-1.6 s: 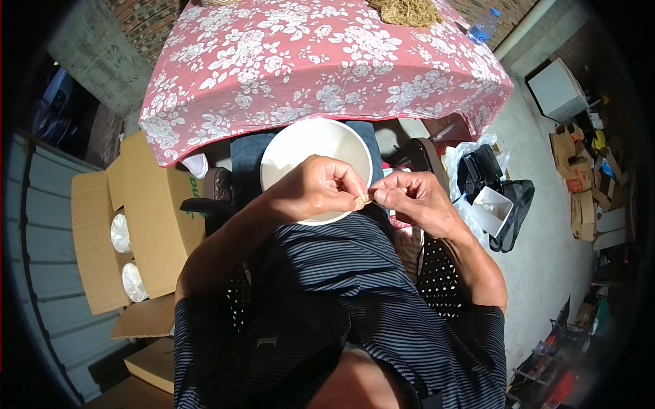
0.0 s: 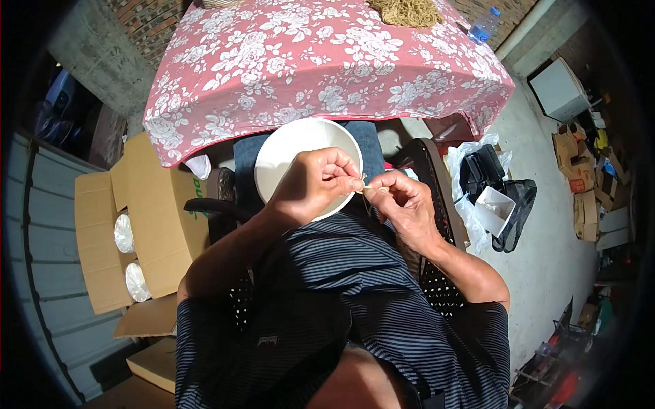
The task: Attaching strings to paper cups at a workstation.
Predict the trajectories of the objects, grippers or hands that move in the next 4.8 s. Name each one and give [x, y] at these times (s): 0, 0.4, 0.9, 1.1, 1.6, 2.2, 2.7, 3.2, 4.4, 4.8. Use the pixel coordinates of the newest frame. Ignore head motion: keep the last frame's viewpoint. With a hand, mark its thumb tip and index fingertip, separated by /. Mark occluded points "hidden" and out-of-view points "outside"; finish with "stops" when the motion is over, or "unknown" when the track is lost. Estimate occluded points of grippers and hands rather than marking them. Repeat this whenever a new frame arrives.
orange paper bucket cup: [302, 153] [302, 153] [302, 153] [302, 153] [302, 153] [302, 153] [322, 150] [376, 165] [273, 170] [292, 174]
piece of twine: [365, 187] [368, 189] [367, 192] [365, 189] [365, 190] [376, 196] [390, 207] [424, 189] hidden hidden
left hand: [358, 187]/[355, 177] [354, 187]/[357, 182] [360, 193]/[360, 197] [359, 187]/[361, 189] [359, 179]/[362, 174] [367, 201]/[370, 190] [365, 201]/[366, 196] [359, 209]/[371, 199] [282, 161]/[291, 153] [303, 147]/[315, 137]
right hand: [370, 192]/[368, 194] [371, 194]/[374, 190] [371, 192]/[373, 189] [372, 197]/[373, 190] [372, 197]/[370, 198] [387, 196]/[385, 204] [412, 213]/[413, 215] [467, 160]/[460, 172] [280, 229]/[272, 210] [368, 151]/[350, 149]

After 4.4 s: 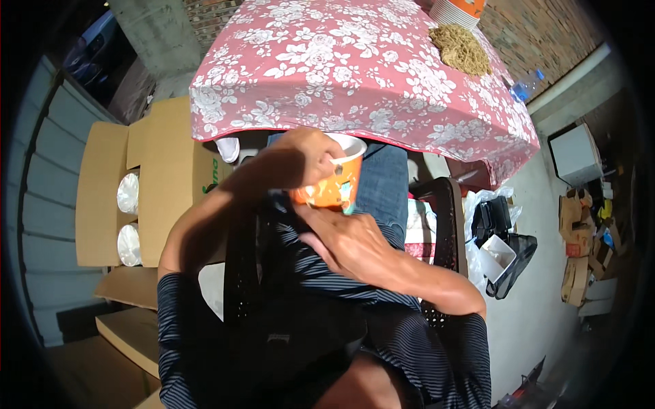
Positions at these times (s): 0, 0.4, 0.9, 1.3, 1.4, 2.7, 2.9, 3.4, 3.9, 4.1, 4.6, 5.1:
orange paper bucket cup: [330, 176] [350, 183] [356, 183] [356, 179] [359, 182] [357, 187] [357, 187] [357, 187] [352, 186] [354, 184] [349, 186] [344, 189]
piece of twine: hidden hidden [400, 142] [454, 128] [458, 117] [387, 130] [385, 129] [379, 137] [376, 136] [377, 137] [431, 131] [362, 199]
left hand: [329, 167]/[337, 162] [352, 161]/[363, 154] [360, 172]/[364, 153] [353, 153]/[353, 151] [354, 152]/[352, 152] [346, 179]/[351, 174] [343, 177]/[346, 170] [346, 172]/[345, 164] [340, 177]/[348, 168] [341, 176]/[346, 167] [347, 189]/[346, 181] [340, 188]/[346, 170]
right hand: [314, 233]/[311, 213] [422, 183]/[406, 177] [434, 143]/[432, 129] [451, 133]/[442, 130] [455, 123]/[443, 118] [386, 141]/[382, 146] [385, 140]/[379, 145] [384, 138]/[379, 144] [378, 139]/[374, 146] [382, 138]/[377, 143] [430, 141]/[422, 151] [367, 211]/[368, 214]

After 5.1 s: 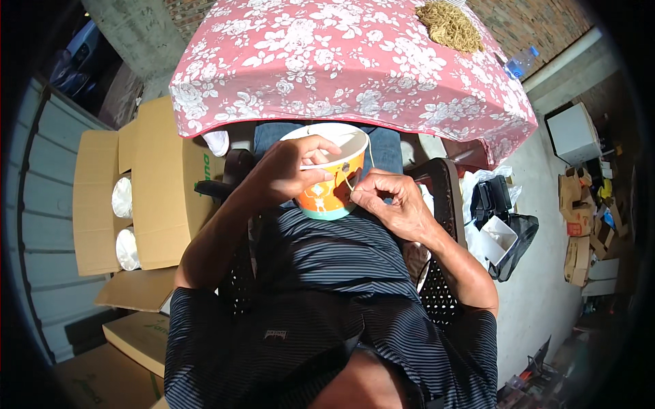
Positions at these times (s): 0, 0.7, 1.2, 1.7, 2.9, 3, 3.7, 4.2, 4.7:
orange paper bucket cup: [332, 176] [331, 175] [331, 174] [335, 172] [328, 174] [328, 174] [347, 170] stops
piece of twine: [351, 185] [348, 183] [346, 184] [345, 185] [344, 185] [344, 185] [364, 202] [366, 195] [382, 181]
left hand: [327, 175]/[333, 156] [328, 182]/[335, 160] [330, 185]/[335, 165] [331, 182]/[335, 161] [344, 178]/[347, 163] [344, 174]/[347, 157] [366, 190]/[379, 161] [374, 189]/[383, 155] [368, 189]/[372, 183]
right hand: [356, 197]/[358, 201] [356, 193]/[353, 197] [359, 193]/[354, 198] [356, 192]/[351, 198] [346, 193]/[351, 201] [346, 194]/[350, 202] [374, 203]/[369, 175] [380, 192]/[379, 182] [395, 184]/[398, 180]

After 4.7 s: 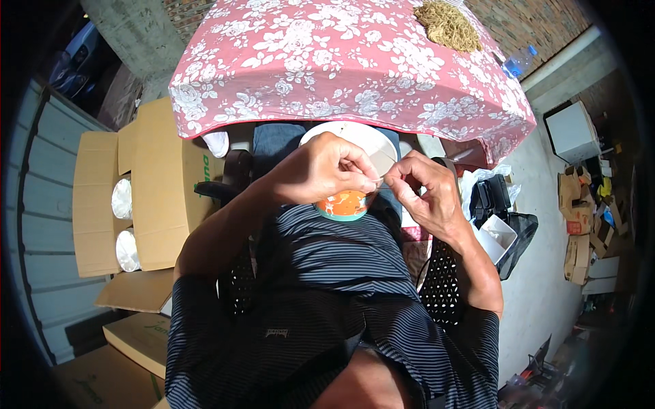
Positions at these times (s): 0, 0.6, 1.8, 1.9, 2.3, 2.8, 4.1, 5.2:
piece of twine: [381, 180] [392, 174] [387, 180] [387, 179] [380, 198] [388, 185] hidden [389, 181]
left hand: [367, 188]/[371, 183] [370, 196]/[366, 198] [379, 181]/[379, 168] [380, 184]/[381, 169] [378, 194]/[386, 178] [381, 189]/[383, 174] [381, 188]/[381, 181] [383, 181]/[385, 160]
right hand: [394, 183]/[397, 179] [414, 181]/[405, 177] [392, 194]/[394, 190] [392, 194]/[393, 191] [390, 195]/[391, 191] [396, 191]/[392, 183] [394, 190]/[398, 191] [398, 189]/[395, 181]

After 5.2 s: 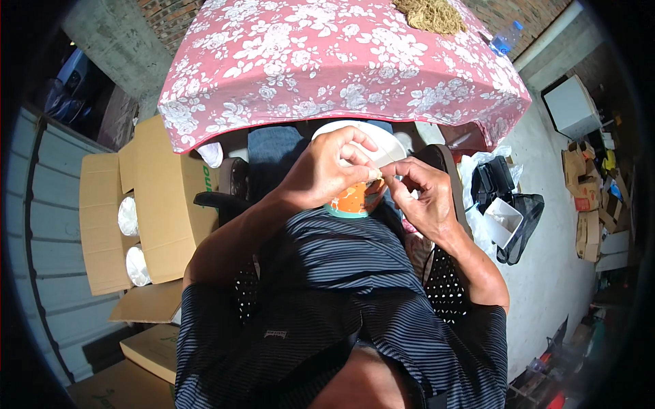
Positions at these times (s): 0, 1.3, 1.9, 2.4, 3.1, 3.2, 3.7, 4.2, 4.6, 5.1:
orange paper bucket cup: [358, 170] [358, 170] [379, 156] [357, 166] outside outside outside outside stops
piece of twine: [380, 174] [406, 180] [411, 197] [372, 148] hidden hidden hidden hidden hidden hidden
left hand: [373, 174]/[374, 153] [371, 184]/[383, 167] [393, 204]/[396, 198] [355, 126]/[360, 119] [126, 175]/[142, 162] unknown
right hand: [390, 180]/[386, 173] [411, 184]/[411, 175] [427, 195]/[432, 189] [380, 228]/[394, 171] outside outside unknown

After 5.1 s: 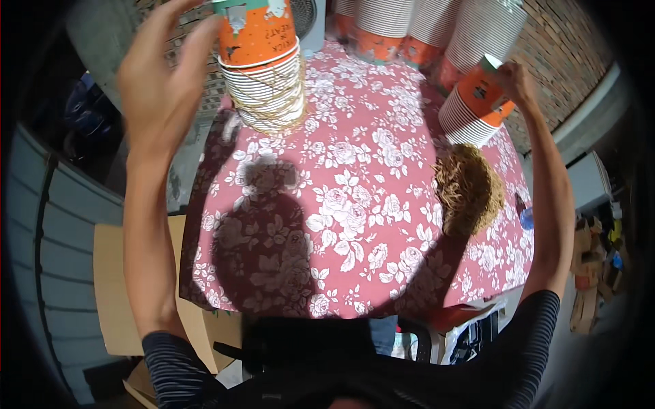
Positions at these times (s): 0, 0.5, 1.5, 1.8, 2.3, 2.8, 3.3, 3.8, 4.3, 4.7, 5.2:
orange paper bucket cup: [487, 91] [493, 70] [334, 200] [361, 211] [357, 217] stops
piece of twine: hidden hidden hidden hidden hidden hidden [394, 312] [387, 309] [386, 314] [369, 300] [373, 295]
left hand: [203, 26]/outside [244, 29]/[249, 4] [350, 251]/[355, 240] [379, 268]/[384, 250] [348, 299]/[364, 293] [371, 332]/[379, 315] [392, 318]/[397, 314] [377, 306]/[383, 303] [376, 307]/[378, 305] [371, 312]/[369, 311] [373, 306]/[371, 306]
right hand: [493, 74]/[501, 77] [511, 50]/[511, 49] [442, 265]/[441, 268] [474, 229]/[477, 225] [457, 194]/[458, 182] [445, 282]/[439, 279] [394, 328]/[394, 321] [412, 323]/[414, 317] [399, 322]/[406, 302] [373, 307]/[372, 299] [379, 304]/[379, 299]

